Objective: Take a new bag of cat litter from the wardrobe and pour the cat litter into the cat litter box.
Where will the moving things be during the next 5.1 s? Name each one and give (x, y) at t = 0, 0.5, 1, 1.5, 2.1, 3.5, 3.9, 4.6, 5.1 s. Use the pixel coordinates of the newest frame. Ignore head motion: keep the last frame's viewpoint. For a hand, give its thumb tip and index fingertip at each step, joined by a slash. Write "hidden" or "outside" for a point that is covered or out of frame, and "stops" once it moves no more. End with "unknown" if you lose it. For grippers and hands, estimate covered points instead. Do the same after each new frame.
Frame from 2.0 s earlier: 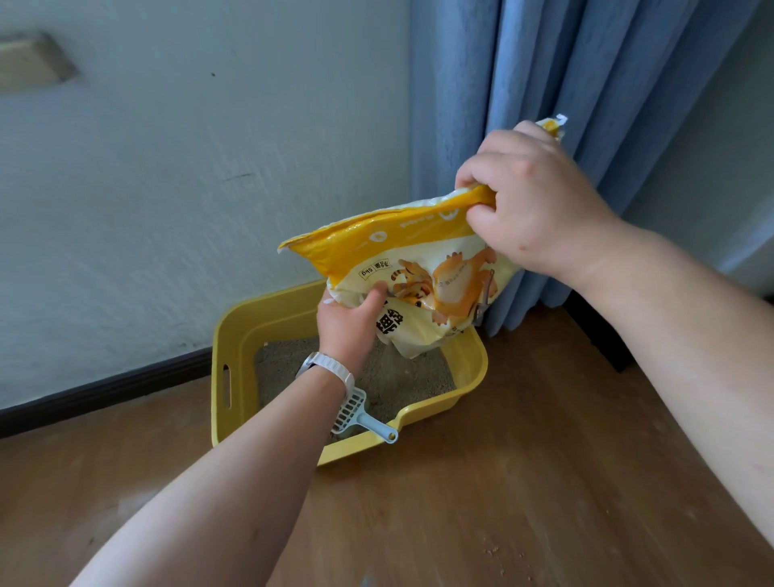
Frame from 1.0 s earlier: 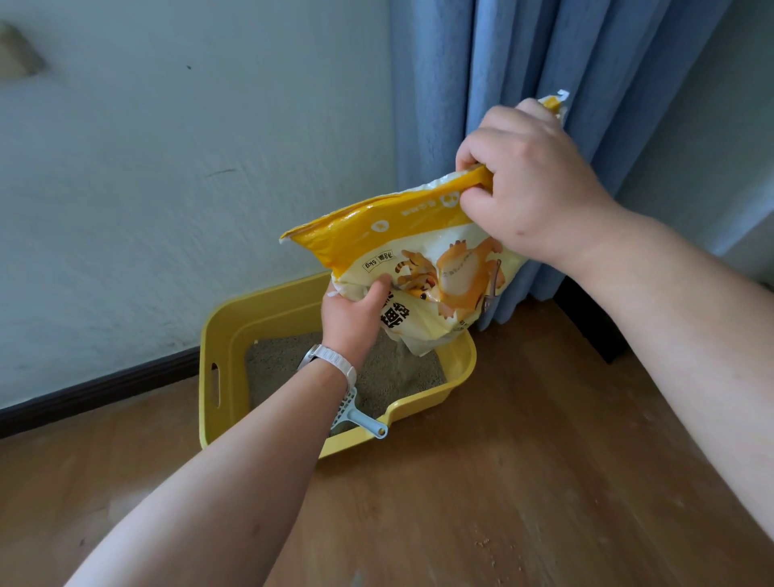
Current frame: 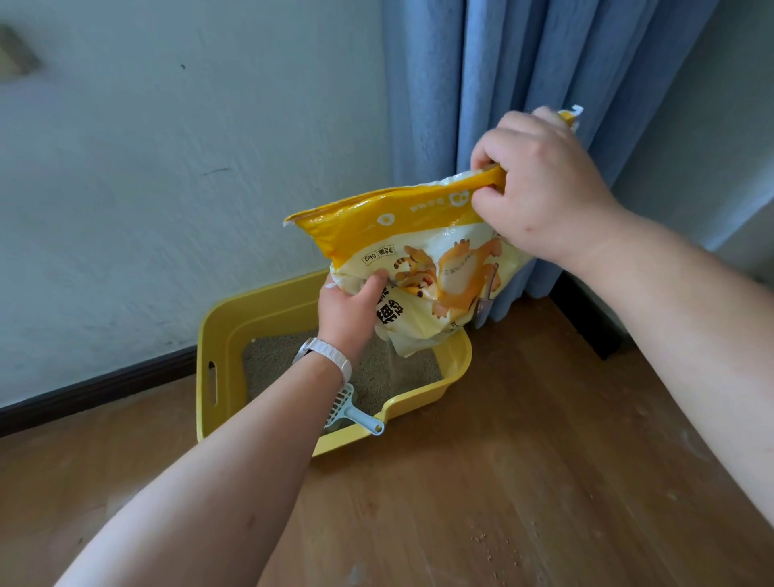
yellow and white cat litter bag: (426, 257) (459, 274) (509, 294) (532, 295) (562, 345) (611, 292) (615, 286) (637, 48) (268, 85)
left hand: (381, 271)/(373, 263) (402, 264)/(399, 263) (462, 262)/(460, 269) (454, 237)/(450, 255) (522, 237)/(498, 249) (594, 193)/(571, 201) (509, 247)/(493, 244) outside outside
right hand: (490, 175)/(485, 178) (548, 242)/(557, 238) (557, 257)/(585, 263) (594, 223)/(612, 170) (520, 240)/(531, 248) (669, 153)/(677, 163) (746, 147)/(747, 155) outside outside

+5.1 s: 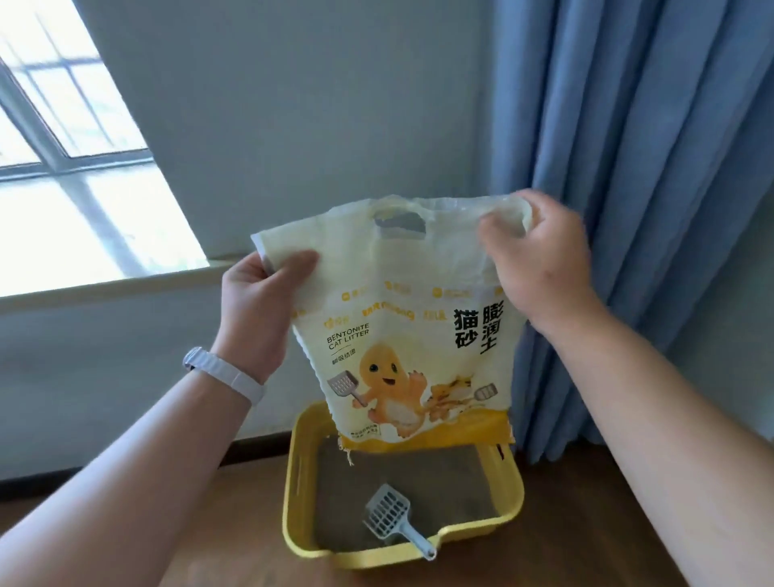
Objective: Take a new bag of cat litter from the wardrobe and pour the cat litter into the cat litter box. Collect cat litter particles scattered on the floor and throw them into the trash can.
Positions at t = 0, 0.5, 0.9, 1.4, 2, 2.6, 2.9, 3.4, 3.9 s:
yellow and white cat litter bag: (409, 324) (152, 384) (71, 423) (77, 426) (78, 437) (100, 438) (115, 451) stops
left hand: (314, 258)/(311, 258) (19, 335)/(13, 332) outside outside outside outside (17, 409)/(3, 370) (127, 425)/(137, 379) (343, 473)/(341, 427)
right hand: (487, 217)/(498, 233) (186, 280)/(203, 289) (104, 332)/(106, 341) (107, 366)/(112, 373) (104, 372)/(100, 377) (126, 374)/(136, 357) (133, 389)/(144, 367) (212, 420)/(223, 381) (410, 452)/(396, 412)

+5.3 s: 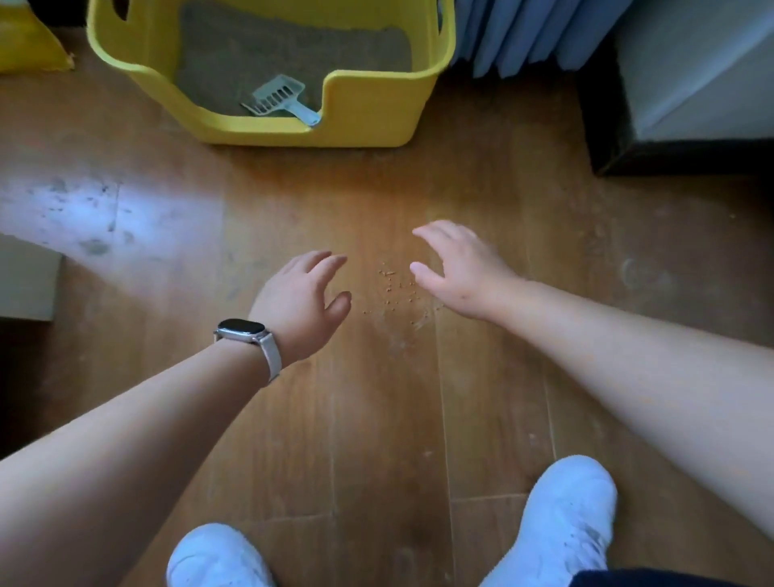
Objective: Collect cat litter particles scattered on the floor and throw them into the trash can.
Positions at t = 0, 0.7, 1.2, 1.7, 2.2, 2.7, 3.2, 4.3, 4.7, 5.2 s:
left hand: (349, 292)/(343, 253) (398, 367)/(371, 313) (385, 365)/(374, 306) (392, 343)/(392, 287) (392, 317)/(399, 259) (373, 383)/(386, 328) (407, 349)/(405, 296) (397, 340)/(392, 283) (387, 378)/(388, 321) (399, 352)/(390, 300)
right hand: (414, 263)/(416, 230) (433, 347)/(458, 305) (443, 371)/(457, 324) (399, 331)/(413, 286) (410, 323)/(423, 279) (432, 383)/(435, 337) (420, 334)/(435, 288) (410, 322)/(415, 279) (407, 352)/(409, 311) (412, 330)/(418, 287)

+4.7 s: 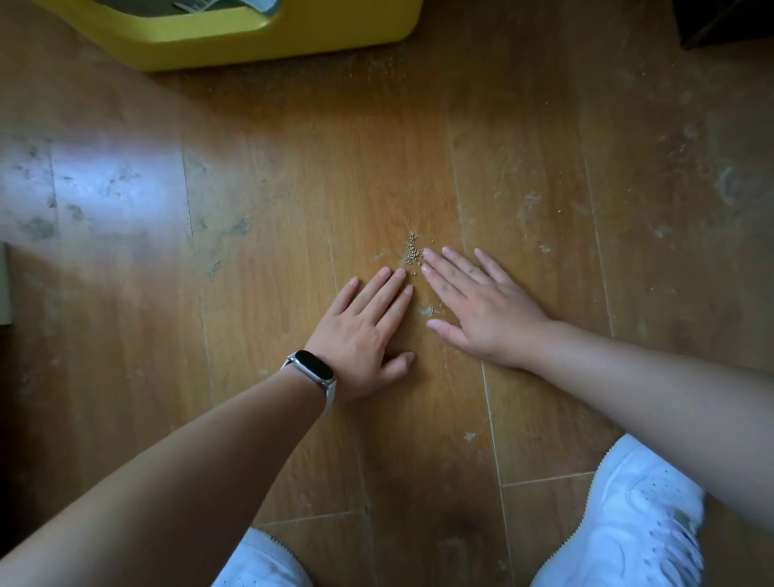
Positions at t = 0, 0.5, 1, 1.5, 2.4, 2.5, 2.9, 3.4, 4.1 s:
left hand: (409, 353)/(404, 283) (420, 321)/(404, 256) (425, 338)/(420, 273) (392, 297)/(381, 245) (315, 227)/(353, 206) (317, 224)/(356, 204) (324, 227)/(365, 209) (315, 230)/(359, 214) (288, 222)/(352, 209)
right hand: (431, 320)/(430, 267) (435, 292)/(438, 236) (448, 295)/(440, 250) (435, 249)/(439, 224) (405, 245)/(408, 235) (410, 240)/(408, 236) (413, 233)/(411, 240) (401, 231)/(399, 235) (423, 237)/(425, 226)

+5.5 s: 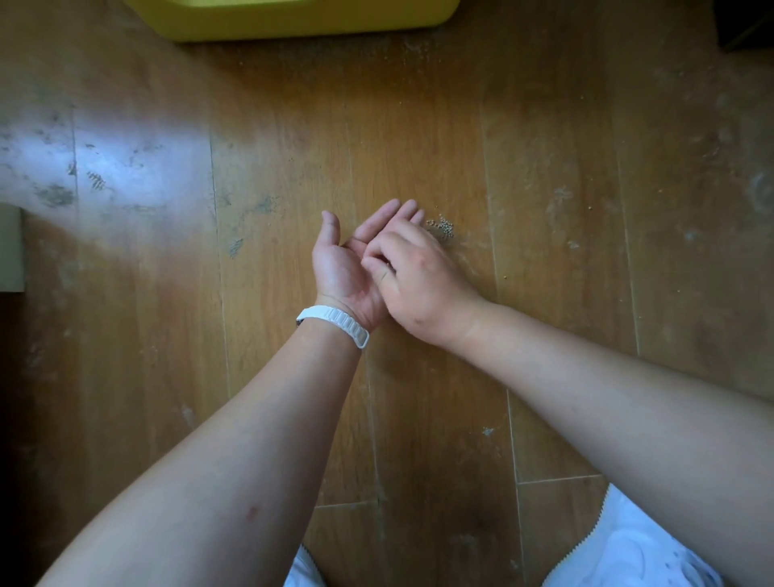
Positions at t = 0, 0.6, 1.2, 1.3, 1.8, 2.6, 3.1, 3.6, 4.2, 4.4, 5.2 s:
small bunch of cat litter granules: (440, 228) (441, 228) (377, 241) (377, 242) (372, 244) (363, 248) (371, 244) (381, 251) (366, 247) (370, 248) (379, 251)
left hand: (333, 208)/(411, 209) (316, 204)/(388, 202) (332, 199)/(403, 197) (332, 199)/(403, 198) (357, 206)/(412, 211) (340, 204)/(390, 199) (349, 198)/(400, 195) (362, 203)/(418, 206) (341, 206)/(395, 202) (346, 206)/(401, 204) (356, 208)/(410, 209)
right hand: (368, 260)/(373, 263) (437, 241)/(448, 221) (450, 220)/(453, 226) (452, 217)/(453, 222) (374, 258)/(380, 265) (449, 231)/(453, 215) (458, 218)/(462, 228) (404, 241)/(407, 250) (462, 232)/(466, 213) (455, 227)/(456, 213) (464, 224)/(462, 227)

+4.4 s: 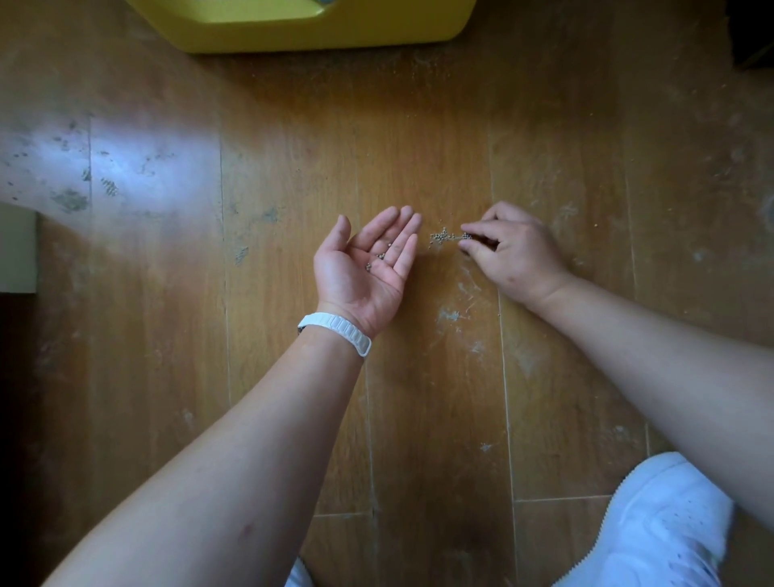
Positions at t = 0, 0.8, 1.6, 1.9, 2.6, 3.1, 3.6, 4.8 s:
small bunch of cat litter granules: (376, 259) (385, 262) (372, 265) (380, 264) (381, 269) (364, 269) (362, 268) hidden
left hand: (353, 217)/(408, 216) (363, 219)/(417, 222) (348, 223)/(404, 224) (358, 222)/(414, 222) (361, 228)/(412, 230) (342, 224)/(395, 221) (338, 226)/(391, 222) (344, 219)/(407, 219)
right hand: (462, 239)/(463, 225) (471, 236)/(469, 239) (480, 241)/(484, 232) (471, 238)/(475, 232) (450, 245)/(451, 249) (422, 256)/(420, 251) (431, 241)/(445, 229) (364, 266)/(365, 271)

